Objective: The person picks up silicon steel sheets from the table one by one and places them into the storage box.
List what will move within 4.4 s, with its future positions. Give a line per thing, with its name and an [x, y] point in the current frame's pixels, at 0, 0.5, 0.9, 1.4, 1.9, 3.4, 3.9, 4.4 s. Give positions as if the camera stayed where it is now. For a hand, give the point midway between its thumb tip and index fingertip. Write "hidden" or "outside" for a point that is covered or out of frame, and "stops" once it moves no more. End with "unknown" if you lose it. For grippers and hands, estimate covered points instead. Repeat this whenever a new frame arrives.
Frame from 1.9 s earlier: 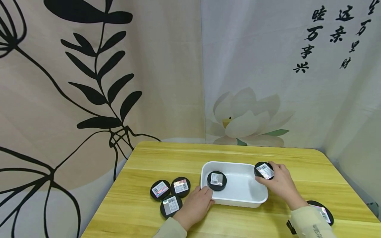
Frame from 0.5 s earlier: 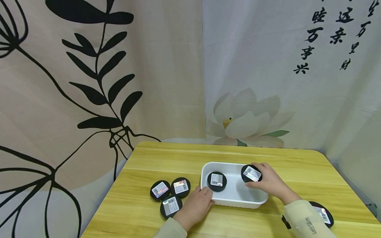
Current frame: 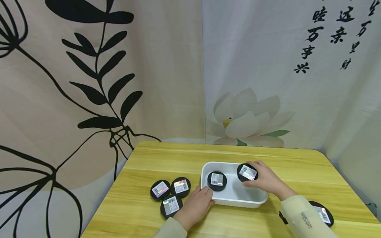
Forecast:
black round labeled sheet: [248, 173] [243, 172] [241, 172] [234, 172] [228, 172] [218, 176] stops
right hand: [241, 172] [237, 172] [234, 172] [227, 172] [222, 172] [214, 176] [213, 179] [212, 179]

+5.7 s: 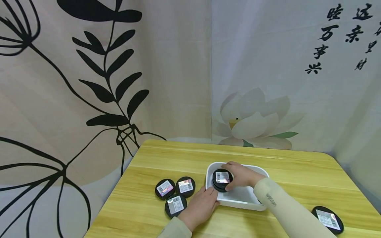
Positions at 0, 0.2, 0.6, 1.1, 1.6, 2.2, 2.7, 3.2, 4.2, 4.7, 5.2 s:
right hand: [220, 177] [220, 176] [223, 174] [228, 172] [231, 174] [233, 175] [237, 179] [241, 183] [248, 188] [250, 189] [253, 189]

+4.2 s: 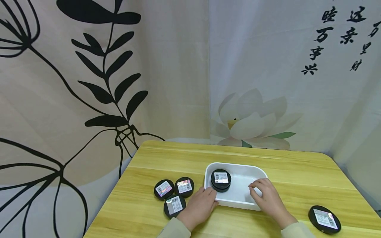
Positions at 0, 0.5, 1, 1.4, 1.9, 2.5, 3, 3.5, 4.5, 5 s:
right hand: [246, 188] [248, 188] [251, 189] [254, 189] [259, 191] [263, 192] [266, 193] [269, 195] [285, 195] [292, 199]

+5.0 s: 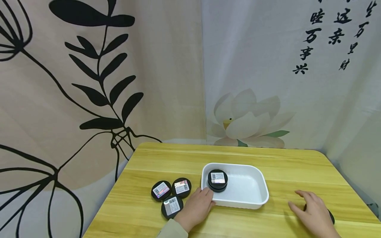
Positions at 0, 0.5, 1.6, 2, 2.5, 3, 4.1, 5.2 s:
black round labeled sheet: [323, 216] [323, 216] [323, 216] [317, 213] [317, 213] [317, 213] [318, 213] [315, 209]
right hand: [287, 196] [295, 200] [303, 206] [305, 208] [308, 209] [310, 211] [314, 215] [311, 210]

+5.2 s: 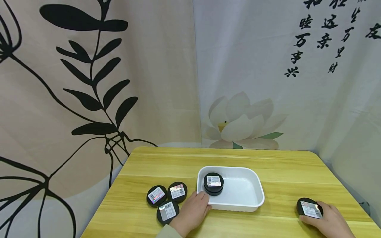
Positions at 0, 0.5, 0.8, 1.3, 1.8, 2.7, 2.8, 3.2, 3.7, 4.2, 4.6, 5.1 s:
black round labeled sheet: [310, 209] [307, 204] [306, 202] [302, 198] [297, 195] [287, 187] [285, 187] [280, 184] [275, 182] [271, 181] [267, 180] [264, 179]
right hand: [306, 210] [302, 205] [301, 203] [296, 198] [291, 193] [281, 185] [280, 185] [274, 183] [269, 181] [265, 180] [262, 179] [258, 178]

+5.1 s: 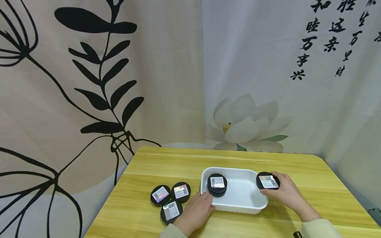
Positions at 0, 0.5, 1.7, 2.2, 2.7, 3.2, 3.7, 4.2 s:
black round labeled sheet: [268, 181] [264, 180] [249, 175] [242, 173] [238, 173] [231, 173] [225, 175] [220, 176]
right hand: [263, 180] [258, 180] [243, 176] [237, 174] [231, 174] [225, 175] [220, 176] [216, 177]

